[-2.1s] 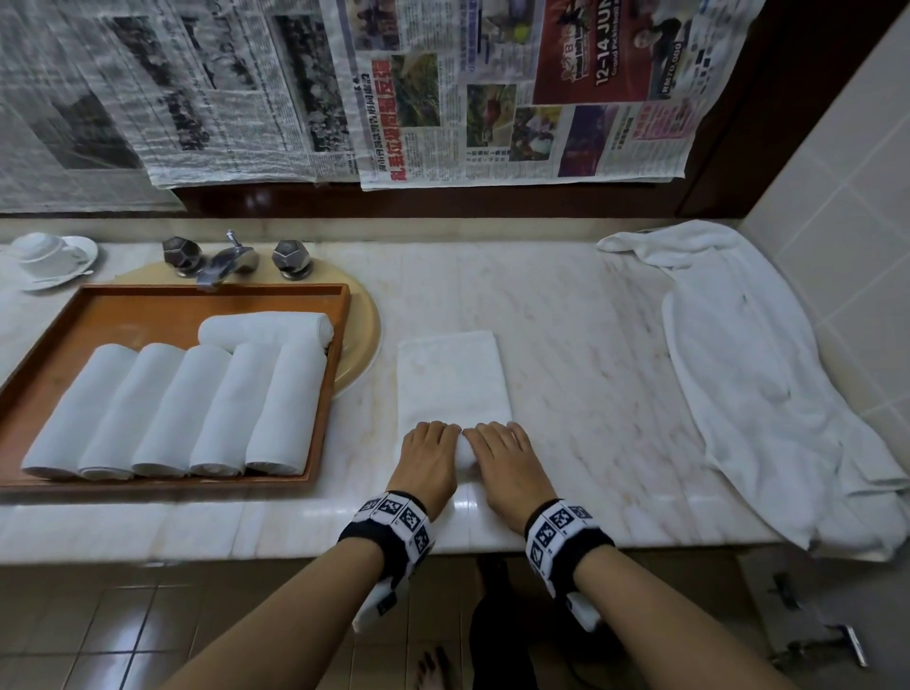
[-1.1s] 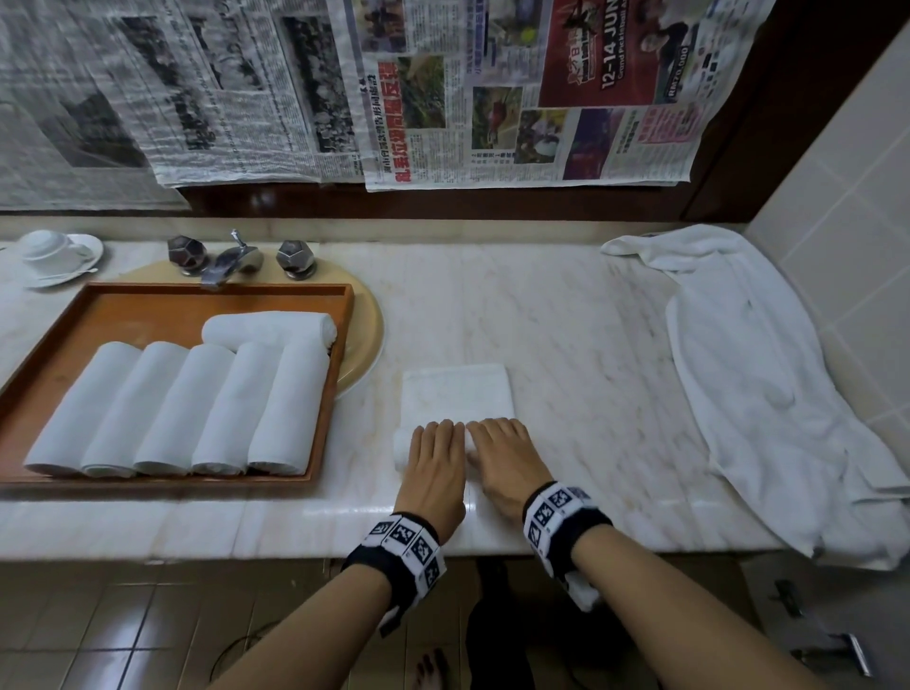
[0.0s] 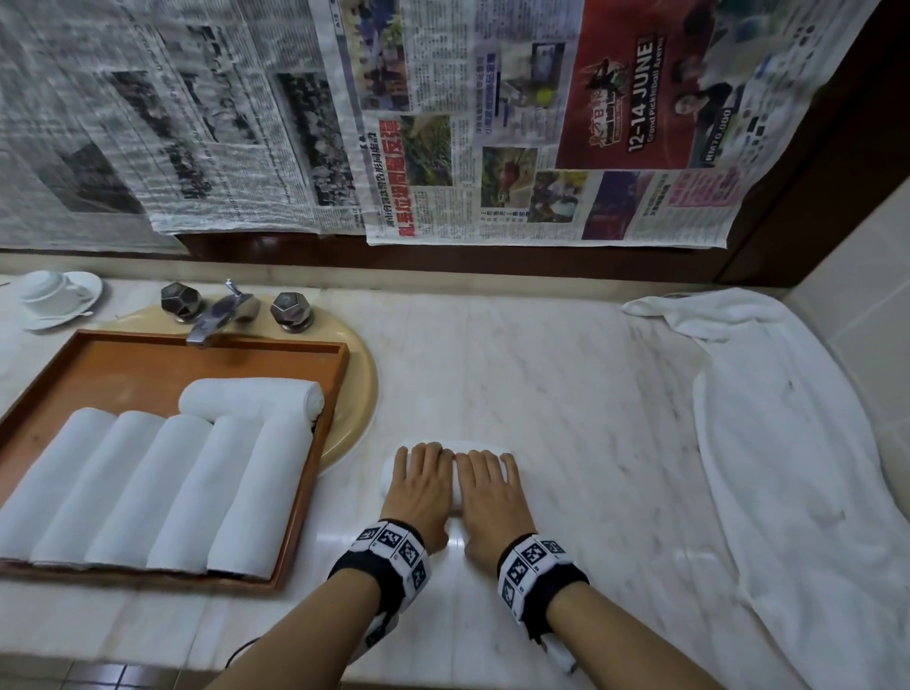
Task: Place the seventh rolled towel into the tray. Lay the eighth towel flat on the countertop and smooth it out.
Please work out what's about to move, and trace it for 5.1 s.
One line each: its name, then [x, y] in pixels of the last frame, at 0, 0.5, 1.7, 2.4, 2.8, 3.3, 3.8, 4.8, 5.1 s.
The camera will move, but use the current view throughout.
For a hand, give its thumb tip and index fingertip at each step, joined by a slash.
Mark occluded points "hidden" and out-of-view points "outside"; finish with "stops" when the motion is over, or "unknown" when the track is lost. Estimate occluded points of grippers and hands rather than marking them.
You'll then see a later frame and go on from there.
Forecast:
white hand towel: [454, 467] [460, 460] [146, 395] [105, 394] hidden hidden hidden hidden hidden
white hand towel: [796, 469] [796, 469] [796, 469] [796, 469] [796, 469] [796, 469] [782, 404] [582, 174] [608, 188]
left hand: [434, 514]/[442, 455] [446, 491]/[448, 430] [151, 402]/[165, 391] [163, 378]/[190, 365] [563, 427]/[588, 425] [822, 689]/[831, 640] outside/[907, 541] unknown
right hand: [466, 536]/[463, 461] [450, 492]/[470, 448] [215, 432]/[249, 384] [256, 418]/[274, 394] [584, 458]/[582, 436] [867, 684]/[897, 677] outside unknown

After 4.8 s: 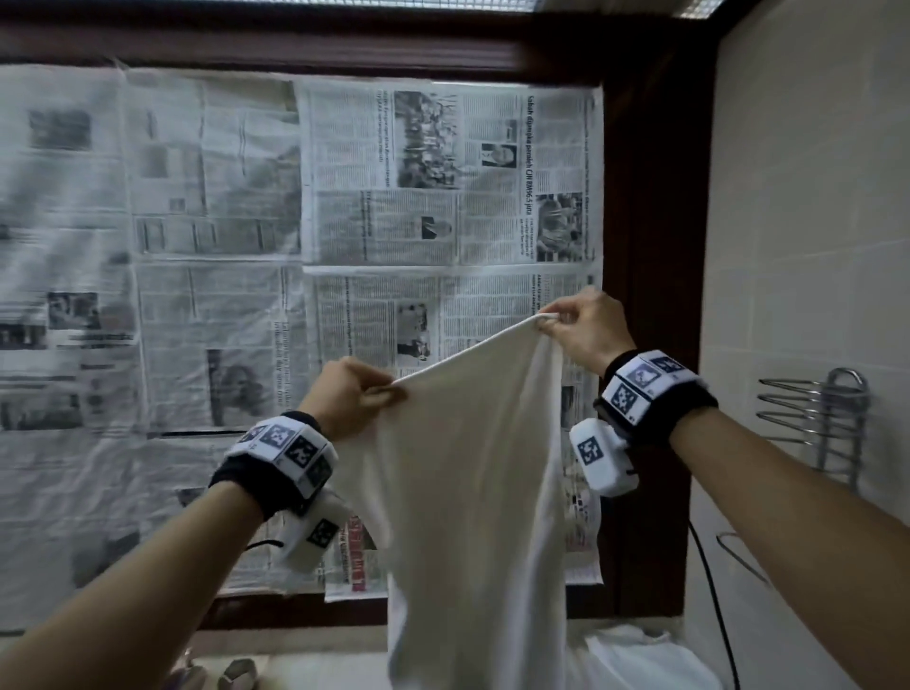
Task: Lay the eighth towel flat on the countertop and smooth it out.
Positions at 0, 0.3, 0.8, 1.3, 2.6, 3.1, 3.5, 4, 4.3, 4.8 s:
white hand towel: [472, 541] [483, 551] [480, 563] [479, 571] [474, 643] outside outside outside outside outside
left hand: [404, 392]/[399, 402] [435, 371]/[448, 370] [441, 361]/[459, 335] [435, 355]/[434, 349] [330, 369]/[310, 383] [384, 654]/[383, 656] outside outside outside outside
right hand: [541, 317]/[539, 314] [483, 310]/[483, 327] [447, 346]/[452, 318] [467, 376]/[467, 360] [564, 382]/[562, 396] [533, 652]/[535, 660] outside outside outside outside

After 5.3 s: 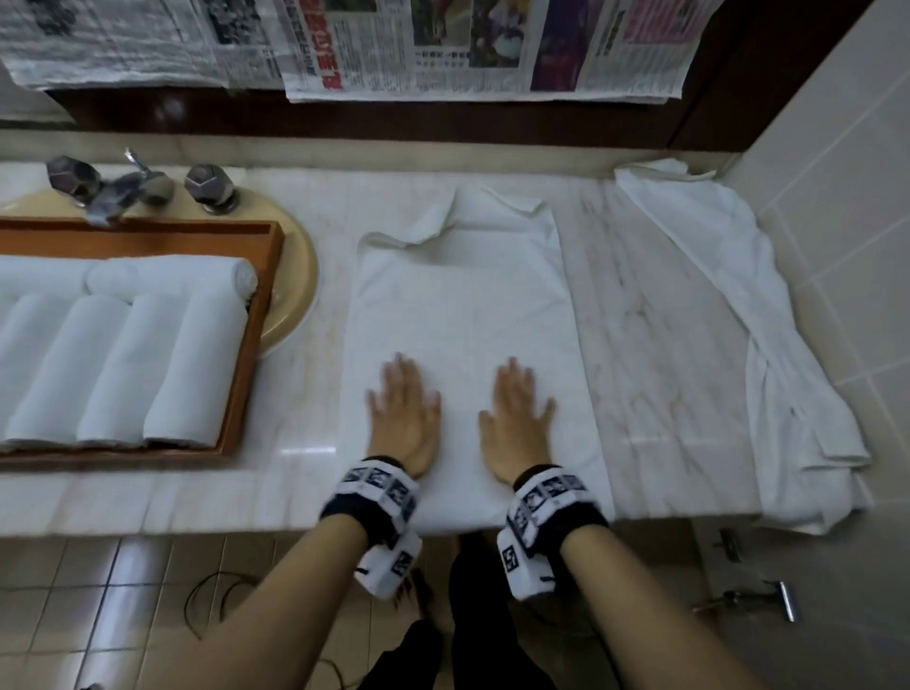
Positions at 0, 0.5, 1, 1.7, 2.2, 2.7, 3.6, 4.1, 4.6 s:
white hand towel: [466, 387] [469, 379] [469, 380] [472, 367] [474, 353] [475, 341] [470, 347] [469, 363] [468, 370]
left hand: [437, 395]/[413, 363] [467, 345]/[459, 317] [445, 312]/[432, 280] [455, 240]/[438, 219] [459, 225]/[453, 213] [458, 200]/[455, 193] [410, 209]/[390, 188] [421, 290]/[402, 263] [455, 391]/[447, 355]
right hand: [481, 408]/[501, 368] [476, 355]/[480, 317] [498, 319]/[508, 283] [485, 273]/[486, 242] [474, 243]/[478, 210] [476, 222]/[490, 192] [503, 228]/[526, 202] [499, 315]/[523, 277] [478, 401]/[481, 362]

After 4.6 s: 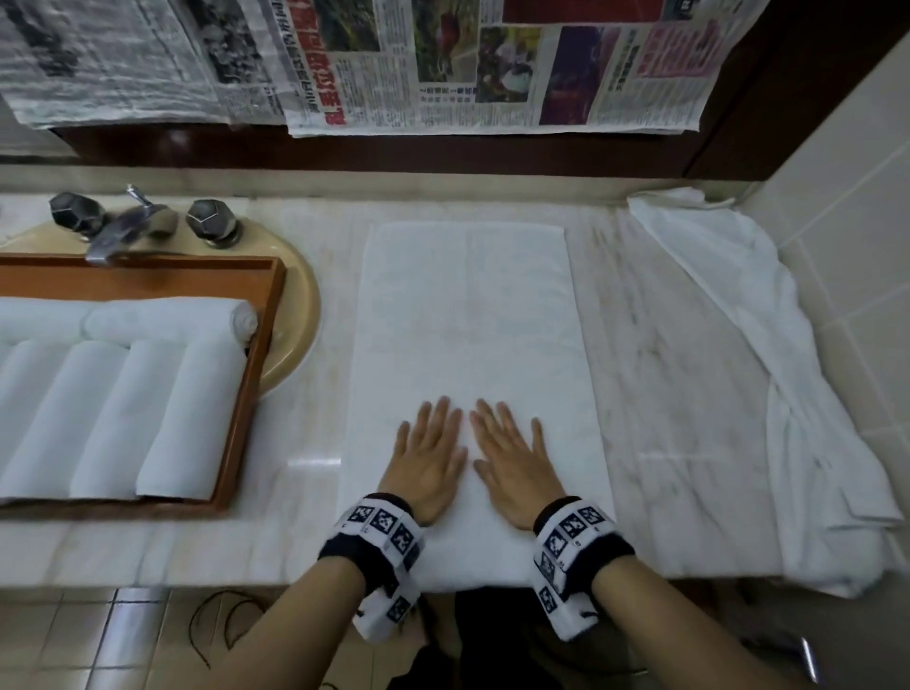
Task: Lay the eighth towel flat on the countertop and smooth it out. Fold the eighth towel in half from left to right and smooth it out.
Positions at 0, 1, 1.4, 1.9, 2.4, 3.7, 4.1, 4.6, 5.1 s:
white hand towel: [472, 420] [468, 424] [473, 416] [474, 392] [472, 399] [428, 389] [420, 394] [421, 389] [416, 378]
left hand: [458, 444]/[450, 403] [449, 424]/[440, 387] [456, 330]/[450, 304] [405, 289]/[383, 261] [404, 291]/[384, 262] [389, 305]/[382, 326] [373, 303]/[372, 319] [356, 303]/[358, 314] [358, 305]/[361, 322]
right hand: [482, 453]/[485, 410] [467, 444]/[474, 398] [475, 331]/[473, 298] [525, 264]/[549, 236] [535, 233]/[542, 233] [419, 191]/[418, 199] [418, 233]/[401, 222] [402, 218]/[407, 214] [385, 291]/[363, 263]

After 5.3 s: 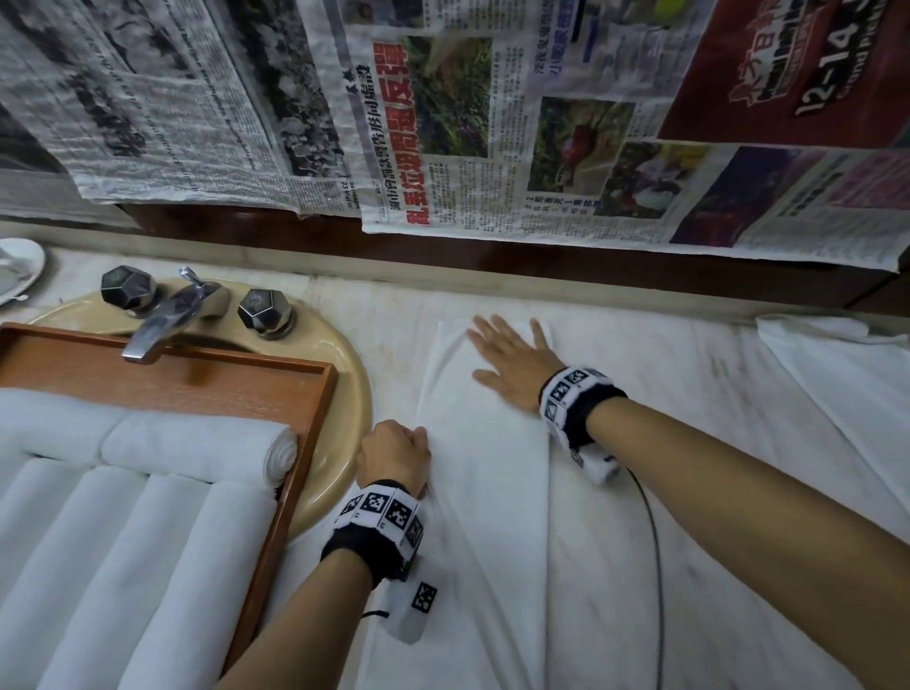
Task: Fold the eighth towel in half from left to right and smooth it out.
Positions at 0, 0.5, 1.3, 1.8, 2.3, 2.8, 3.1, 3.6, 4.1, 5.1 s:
white hand towel: [476, 541] [474, 552] [472, 640] [462, 652] [464, 680] outside [453, 680] [446, 686] [449, 672] [454, 622]
left hand: [417, 429]/[423, 457] [417, 429]/[409, 454] outside outside outside outside outside outside outside outside
right hand: [476, 377]/[470, 336] [502, 469]/[497, 415] [533, 674]/[538, 581] outside/[519, 620] outside/[525, 628] outside/[528, 634] outside outside [381, 676]/[371, 672] [395, 595]/[381, 548]

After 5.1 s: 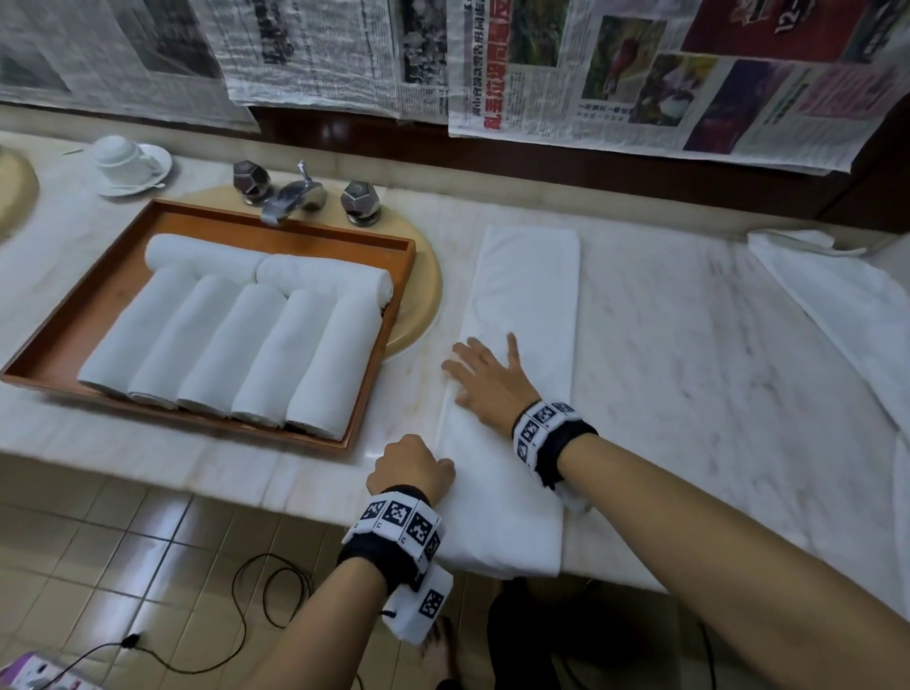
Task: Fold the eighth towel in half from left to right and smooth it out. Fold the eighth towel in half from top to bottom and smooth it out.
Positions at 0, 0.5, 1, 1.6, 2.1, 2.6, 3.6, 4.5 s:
white hand towel: [512, 405] [512, 402] [515, 393] [529, 368] [538, 358] [543, 365] [543, 391] [540, 384]
left hand: [439, 455]/[422, 453] [489, 361]/[450, 344] [524, 308]/[505, 289] [535, 301]/[525, 275] [540, 278]/[533, 250] [528, 350]/[515, 317] [482, 424]/[472, 408] [480, 416]/[473, 425]
right hand: [468, 389]/[456, 362] [546, 379]/[555, 343] [558, 337]/[558, 311] [564, 326]/[576, 295] [581, 277]/[590, 250] [576, 362]/[597, 329] [534, 413]/[505, 388] [491, 352]/[489, 362]

